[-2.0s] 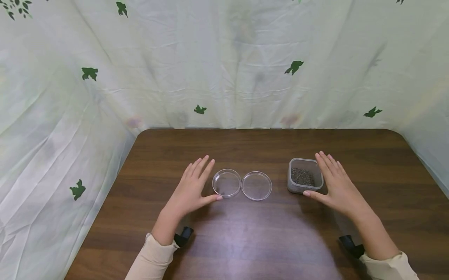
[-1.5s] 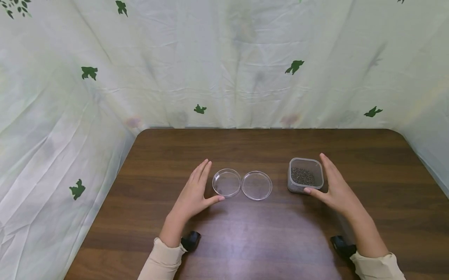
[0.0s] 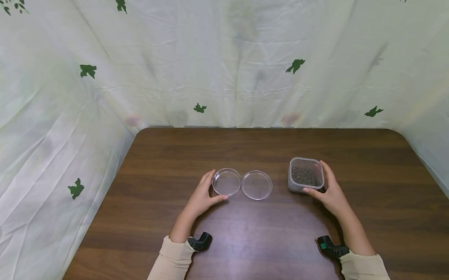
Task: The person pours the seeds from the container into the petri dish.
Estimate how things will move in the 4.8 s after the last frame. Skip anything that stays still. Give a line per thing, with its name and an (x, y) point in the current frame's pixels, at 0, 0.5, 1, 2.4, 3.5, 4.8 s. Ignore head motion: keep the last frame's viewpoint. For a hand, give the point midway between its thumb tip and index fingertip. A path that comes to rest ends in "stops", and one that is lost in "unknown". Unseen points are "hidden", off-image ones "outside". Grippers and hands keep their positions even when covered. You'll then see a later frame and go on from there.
square plastic seed container: (306, 176) (306, 175) (307, 175) (300, 167) (270, 163) (248, 164)
right hand: (307, 175) (307, 176) (308, 175) (301, 168) (271, 165) (248, 166)

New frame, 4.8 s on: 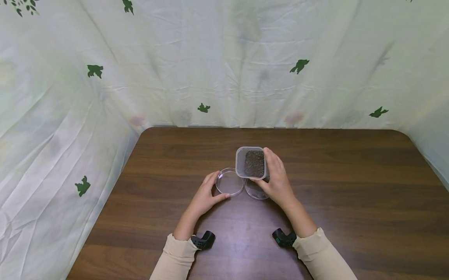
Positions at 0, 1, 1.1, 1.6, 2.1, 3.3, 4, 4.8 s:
square plastic seed container: (252, 163) (244, 165) stops
right hand: (252, 165) (244, 167) (243, 167) (241, 167) (239, 168) (236, 168) stops

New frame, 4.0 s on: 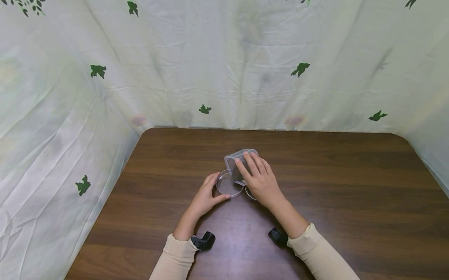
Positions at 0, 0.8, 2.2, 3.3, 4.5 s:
square plastic seed container: (241, 166) (243, 165) (244, 165) (244, 167) (255, 162)
right hand: (234, 169) (236, 168) (236, 168) (242, 167) (256, 164)

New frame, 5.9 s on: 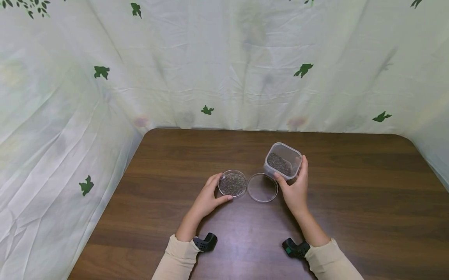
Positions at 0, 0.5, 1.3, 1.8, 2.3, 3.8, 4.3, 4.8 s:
square plastic seed container: (283, 162) (296, 163) (311, 166) stops
right hand: (283, 165) (296, 165) (310, 167) (310, 168) (314, 168) (275, 185) (267, 191) (265, 189)

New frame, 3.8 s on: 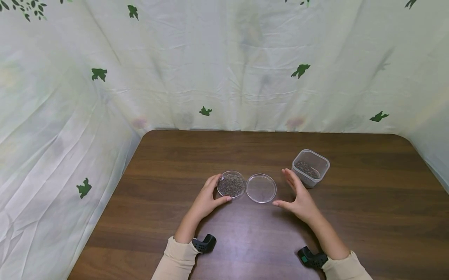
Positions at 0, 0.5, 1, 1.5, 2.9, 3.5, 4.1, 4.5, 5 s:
clear petri dish lid: (261, 188) (261, 188) (261, 188) (261, 188) (259, 185) (255, 183) (251, 183) (246, 180) (240, 180)
right hand: (273, 185) (266, 191) (263, 190) (261, 188) (259, 184) (251, 181) (244, 180) (239, 179) (233, 178)

